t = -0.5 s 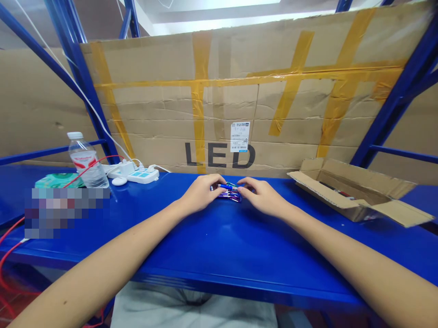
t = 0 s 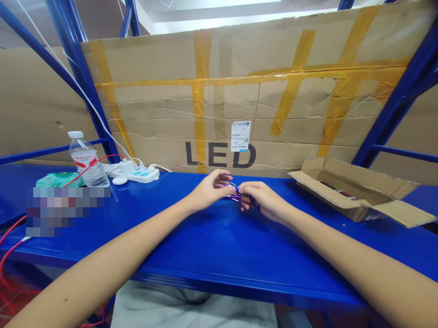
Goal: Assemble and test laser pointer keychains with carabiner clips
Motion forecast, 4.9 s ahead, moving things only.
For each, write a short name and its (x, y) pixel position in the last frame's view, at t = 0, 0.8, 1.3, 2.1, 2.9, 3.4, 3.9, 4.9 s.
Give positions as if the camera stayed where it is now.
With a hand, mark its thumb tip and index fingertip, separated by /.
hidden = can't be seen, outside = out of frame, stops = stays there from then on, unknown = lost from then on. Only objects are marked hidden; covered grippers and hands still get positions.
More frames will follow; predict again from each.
blue laser pointer keychain: (250, 198) (251, 187) stops
left hand: (233, 185)/(232, 177) (202, 159)/(220, 171) (205, 160)/(221, 173) stops

